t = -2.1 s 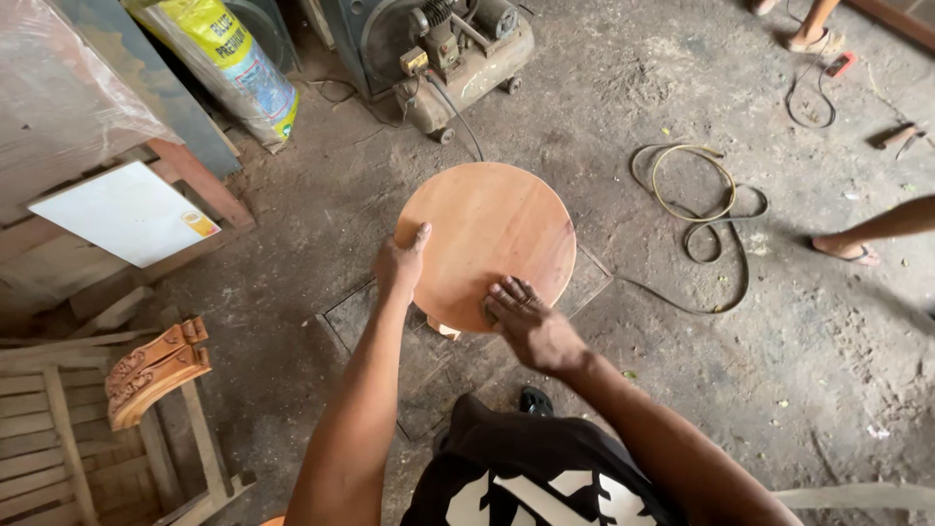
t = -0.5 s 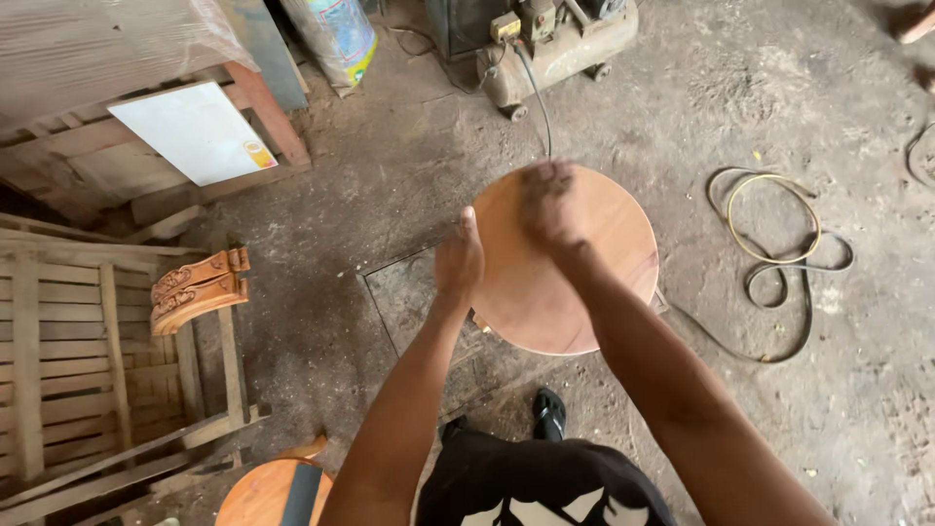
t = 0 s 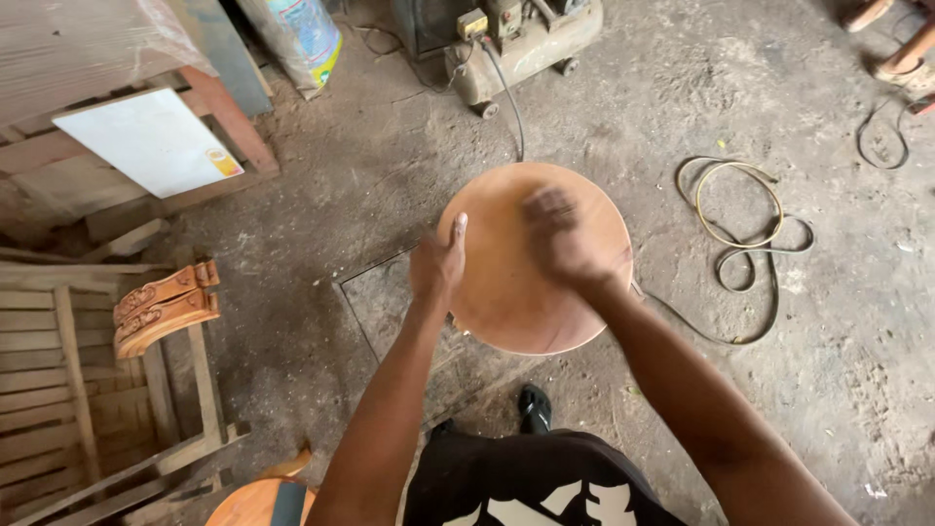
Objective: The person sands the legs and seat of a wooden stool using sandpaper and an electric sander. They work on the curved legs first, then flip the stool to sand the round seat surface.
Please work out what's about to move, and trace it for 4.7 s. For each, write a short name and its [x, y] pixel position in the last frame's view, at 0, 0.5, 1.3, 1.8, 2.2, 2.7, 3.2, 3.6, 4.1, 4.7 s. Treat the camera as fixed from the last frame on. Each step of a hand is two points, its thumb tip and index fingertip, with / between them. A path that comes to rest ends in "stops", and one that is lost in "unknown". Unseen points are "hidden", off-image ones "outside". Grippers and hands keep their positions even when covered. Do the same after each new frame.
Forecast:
worn grey sandpaper piece: [535, 202] [608, 255] [567, 337] [617, 292] [595, 292] [585, 284] [614, 251] [618, 267] [514, 348] [567, 229]
left hand: [463, 218]/[421, 227] [474, 223]/[441, 238] [472, 224]/[443, 241] [470, 224]/[443, 243] [471, 222]/[443, 243] [470, 226]/[444, 245] [472, 223]/[441, 238] [471, 222]/[442, 238] [466, 225]/[437, 240] [445, 224]/[436, 248]
right hand: [548, 204]/[546, 171] [613, 276]/[622, 248] [591, 329]/[586, 312] [631, 309]/[623, 286] [602, 320]/[595, 303] [589, 298]/[601, 275] [619, 264]/[619, 254] [617, 284]/[626, 258] [554, 333]/[550, 308] [572, 237]/[564, 225]

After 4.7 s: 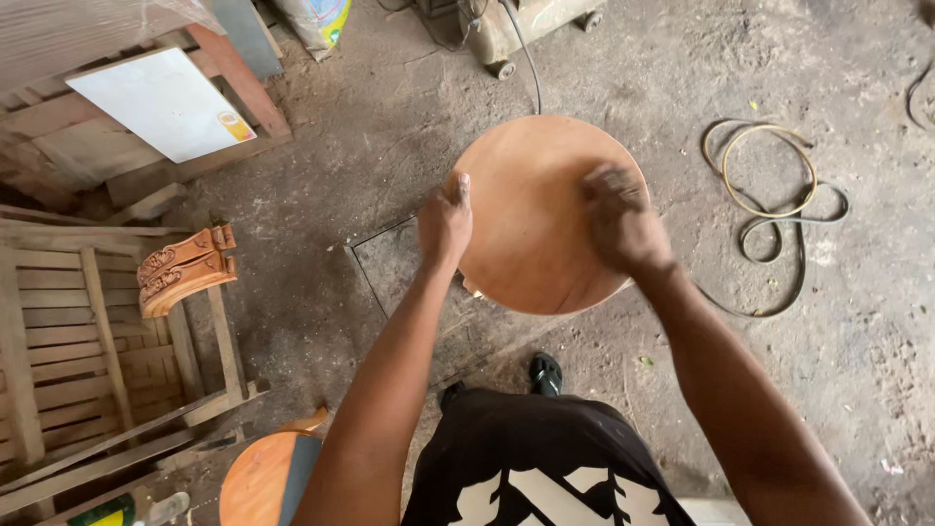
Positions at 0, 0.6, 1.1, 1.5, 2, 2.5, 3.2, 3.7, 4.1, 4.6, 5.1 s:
pale sanded wooden stool: [548, 215] [542, 218] [553, 282] [488, 319] [345, 399] [331, 411] [313, 336] [281, 179] [242, 187] [239, 212] [213, 206]
worn grey sandpaper piece: [592, 184] [668, 203] [652, 279] [565, 297] [382, 385] [361, 348] [525, 353] [502, 326] [456, 311] [402, 294] [351, 366]
left hand: [463, 178]/[453, 204] [455, 196]/[460, 207] [518, 326]/[496, 291] [475, 379]/[428, 340] [389, 453]/[368, 409] [358, 472]/[352, 416] [296, 372]/[305, 315] [255, 240]/[258, 224] [239, 241]/[233, 229] [242, 253]/[236, 259] [317, 401]/[314, 390]
right hand: [596, 192]/[589, 179] [669, 215]/[660, 194] [662, 288]/[638, 272] [583, 291]/[568, 285] [389, 402]/[384, 408] [390, 391]/[365, 376] [544, 366]/[537, 352] [513, 314]/[509, 315] unknown

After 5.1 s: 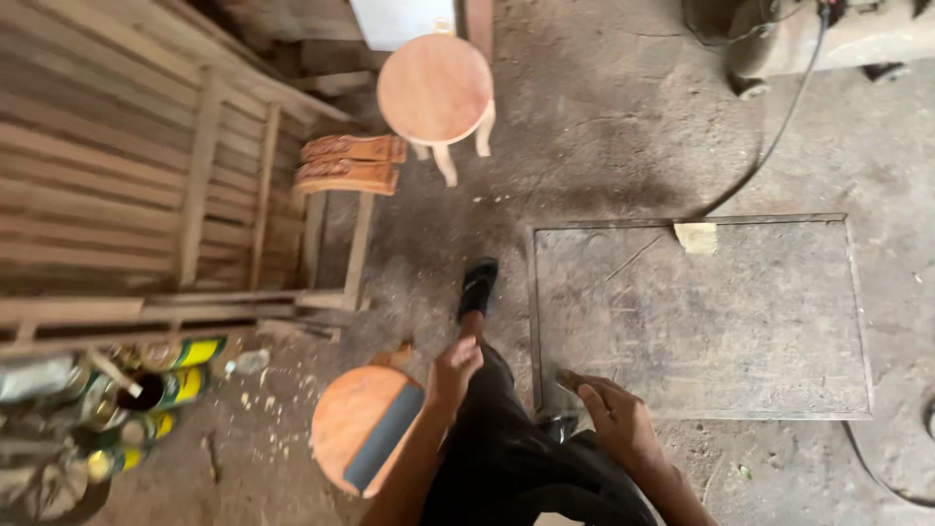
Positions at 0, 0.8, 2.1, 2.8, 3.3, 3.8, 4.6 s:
worn grey sandpaper piece: [568, 381] [497, 476] [751, 322] [592, 165] [517, 84] [507, 95] [507, 95]
small pale yellow sandpaper scrap: [695, 237] [695, 237] [695, 237] [587, 121] [499, 9] [466, 114] [466, 114]
black sandpaper strip with yellow backing: [384, 437] [384, 437] [520, 345] [470, 111] [474, 82] [478, 87] [554, 302]
left hand: [479, 352]/[476, 336] [410, 428]/[378, 414] [507, 371]/[498, 378] [474, 141]/[474, 150] [455, 257]/[443, 258] [467, 244]/[461, 244] [552, 309]/[554, 301]
right hand: [582, 390]/[570, 381] [515, 473]/[515, 461] [721, 295]/[762, 266] [612, 168]/[605, 180] [522, 63]/[522, 70] [494, 134]/[501, 137] [566, 365]/[579, 330]

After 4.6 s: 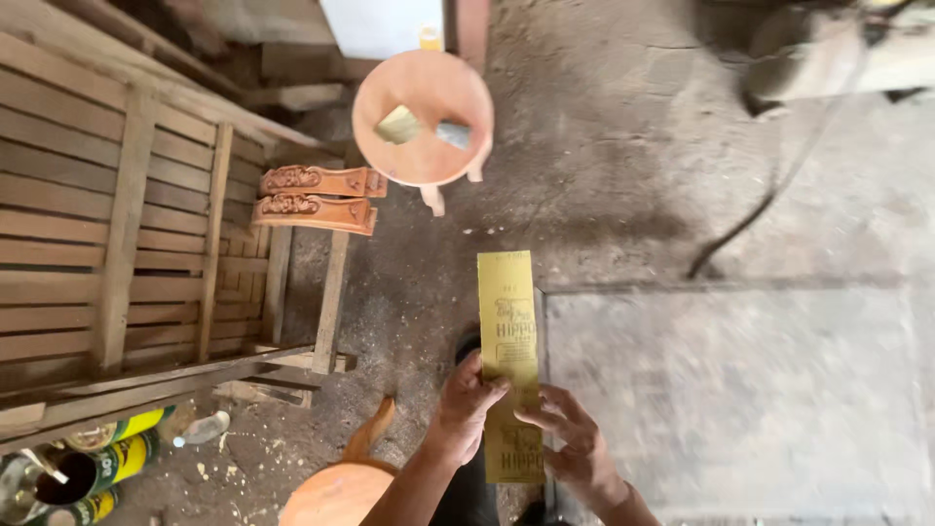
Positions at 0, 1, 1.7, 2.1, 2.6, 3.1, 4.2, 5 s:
black sandpaper strip with yellow backing: [510, 365] outside outside outside outside [516, 468] [525, 408] [542, 436]
left hand: [507, 378]/[509, 365] outside outside outside outside outside [583, 467]/[581, 444] [524, 475]/[519, 472]
right hand: [527, 438]/[537, 406] outside outside outside outside [586, 525]/[584, 519] [519, 478]/[516, 479] [577, 496]/[601, 481]

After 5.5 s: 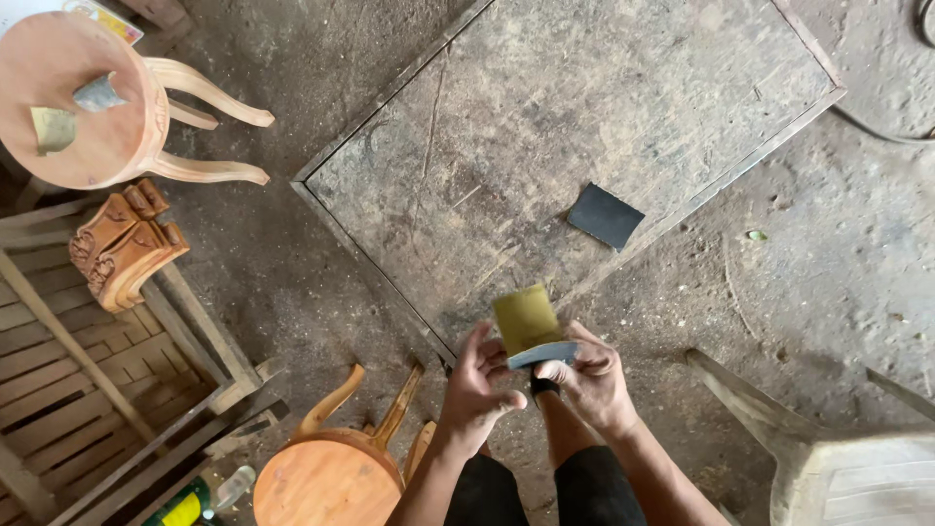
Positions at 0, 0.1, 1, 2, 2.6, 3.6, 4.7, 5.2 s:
black sandpaper strip with yellow backing: [532, 327] [521, 335] [524, 332] [571, 336] [582, 299] [583, 276] [425, 229] [78, 110]
black sandpaper rectangle: [605, 216] [605, 216] [605, 216] [605, 216] [605, 216] [605, 216] [594, 212] [659, 223]
black sandpaper rectangle: hidden hidden hidden hidden hidden hidden [586, 187] [672, 186]
left hand: [511, 394]/[499, 326] [521, 379]/[513, 330] [531, 357]/[527, 364] [552, 366]/[539, 360] [558, 329]/[547, 313] [582, 285]/[558, 268] [424, 250]/[417, 254] [111, 150]/[104, 163]
right hand: [541, 372]/[535, 350] [537, 375]/[532, 349] [544, 347]/[549, 332] [567, 337]/[577, 306] [583, 318]/[587, 317] [585, 306]/[585, 303] [614, 196]/[628, 190] [660, 207]/[679, 203]

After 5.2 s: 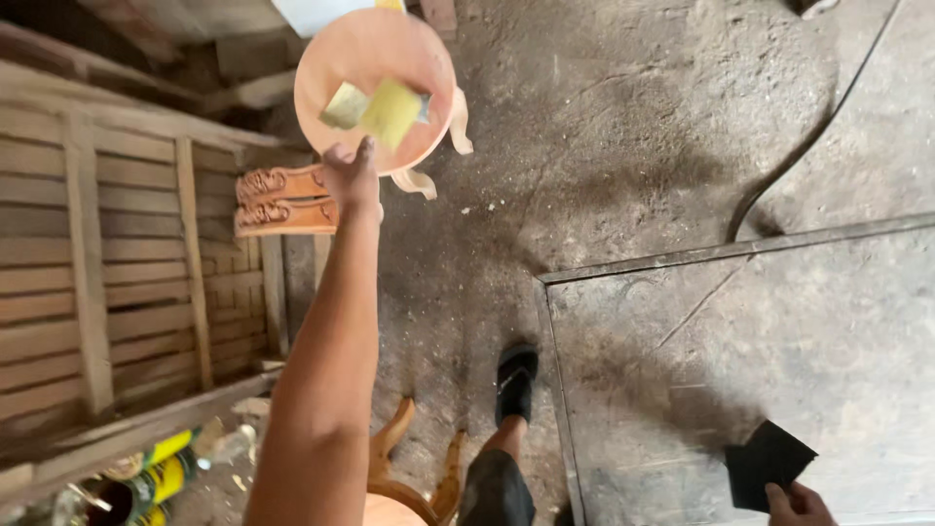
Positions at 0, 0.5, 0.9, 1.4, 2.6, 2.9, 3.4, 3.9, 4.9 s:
orange wooden stool: [397, 504] [397, 504] [397, 504] outside hidden hidden hidden hidden hidden
black sandpaper strip with yellow backing: [390, 113] hidden hidden hidden [355, 289] stops
black sandpaper rectangle: [749, 479] [653, 398] outside outside outside outside outside outside outside
black sandpaper rectangle: [779, 454] [677, 369] [620, 502] outside outside outside outside outside outside
left hand: [370, 135]/[352, 135] outside/[585, 472] outside outside outside outside outside outside outside
right hand: [757, 464]/[775, 472] [679, 407]/[687, 398] outside/[647, 524] outside outside outside outside outside outside

